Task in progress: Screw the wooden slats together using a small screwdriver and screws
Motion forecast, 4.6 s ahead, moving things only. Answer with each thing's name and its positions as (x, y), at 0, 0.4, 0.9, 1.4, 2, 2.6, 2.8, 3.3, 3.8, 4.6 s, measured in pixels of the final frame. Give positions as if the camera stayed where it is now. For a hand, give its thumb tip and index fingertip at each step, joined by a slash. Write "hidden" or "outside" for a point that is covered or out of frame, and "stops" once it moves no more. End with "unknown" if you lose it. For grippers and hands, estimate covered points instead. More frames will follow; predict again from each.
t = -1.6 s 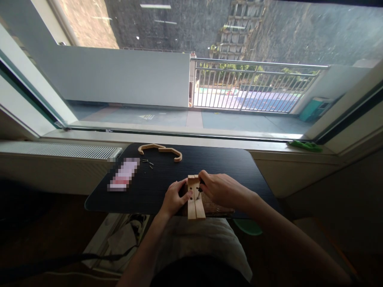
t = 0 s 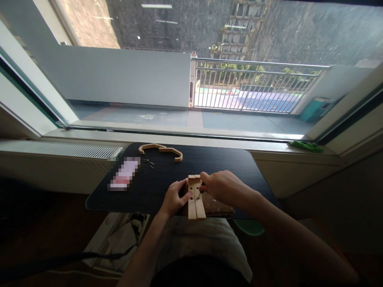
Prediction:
right hand: (200, 187)/(205, 183) (201, 187)/(206, 184) (199, 190)/(206, 184) (197, 189)/(205, 185) (192, 186)/(205, 188) (197, 189)/(197, 186) (199, 189)/(199, 187) (201, 185)/(197, 184) (202, 187)/(196, 188) (201, 186)/(198, 184)

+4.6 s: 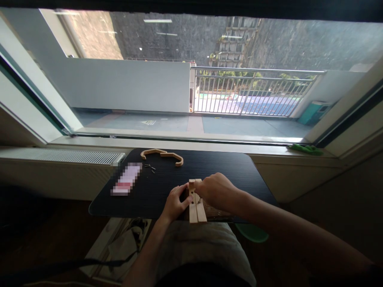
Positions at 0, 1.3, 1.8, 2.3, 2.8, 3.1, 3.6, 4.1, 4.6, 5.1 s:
right hand: (201, 189)/(199, 188) (201, 191)/(198, 190) (197, 192)/(190, 193) (197, 193)/(192, 195) (197, 194)/(194, 194) (196, 195)/(193, 196) (194, 195)/(194, 195) (195, 193)/(201, 196) (196, 190)/(199, 190) (201, 195)/(193, 191)

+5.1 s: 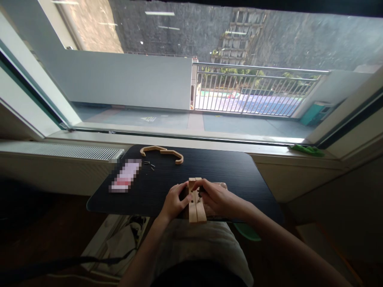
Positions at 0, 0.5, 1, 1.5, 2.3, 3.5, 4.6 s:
right hand: (201, 194)/(193, 190) (202, 192)/(192, 187) (204, 193)/(194, 185) (204, 195)/(197, 186) (203, 195)/(193, 181) (205, 190)/(201, 188) (200, 189)/(205, 189)

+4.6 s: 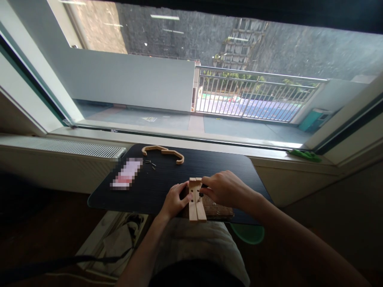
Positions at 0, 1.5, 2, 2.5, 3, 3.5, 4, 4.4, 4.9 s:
right hand: (201, 188)/(206, 188) (203, 192)/(203, 190) (203, 191)/(205, 189) (200, 192)/(204, 188) (198, 190)/(201, 191) (196, 194)/(199, 195) (201, 192)/(202, 189) stops

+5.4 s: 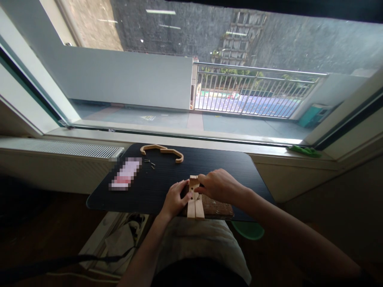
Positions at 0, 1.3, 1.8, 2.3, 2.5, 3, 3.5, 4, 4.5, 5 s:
right hand: (195, 189)/(202, 185) (201, 188)/(202, 188) (198, 192)/(197, 189) (195, 193)/(199, 188) (195, 191)/(198, 187) (196, 185)/(202, 187) (202, 187)/(195, 183) (209, 186)/(192, 181) (204, 187)/(196, 182) (204, 188)/(200, 185)

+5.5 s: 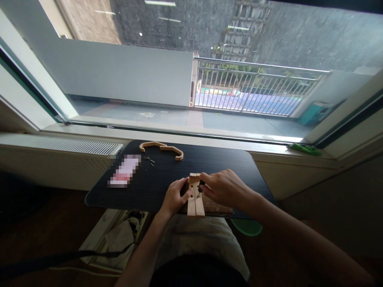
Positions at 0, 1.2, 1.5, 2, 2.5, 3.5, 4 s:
small black-handled screwdriver: (200, 187) (201, 187) (201, 187) (207, 182) (206, 185) (199, 184) (200, 187)
right hand: (201, 185)/(203, 182) (197, 182)/(205, 184) (193, 182)/(209, 186) (204, 178)/(202, 174) (206, 180)/(202, 176) (196, 181)/(192, 178) (199, 190)/(194, 186)

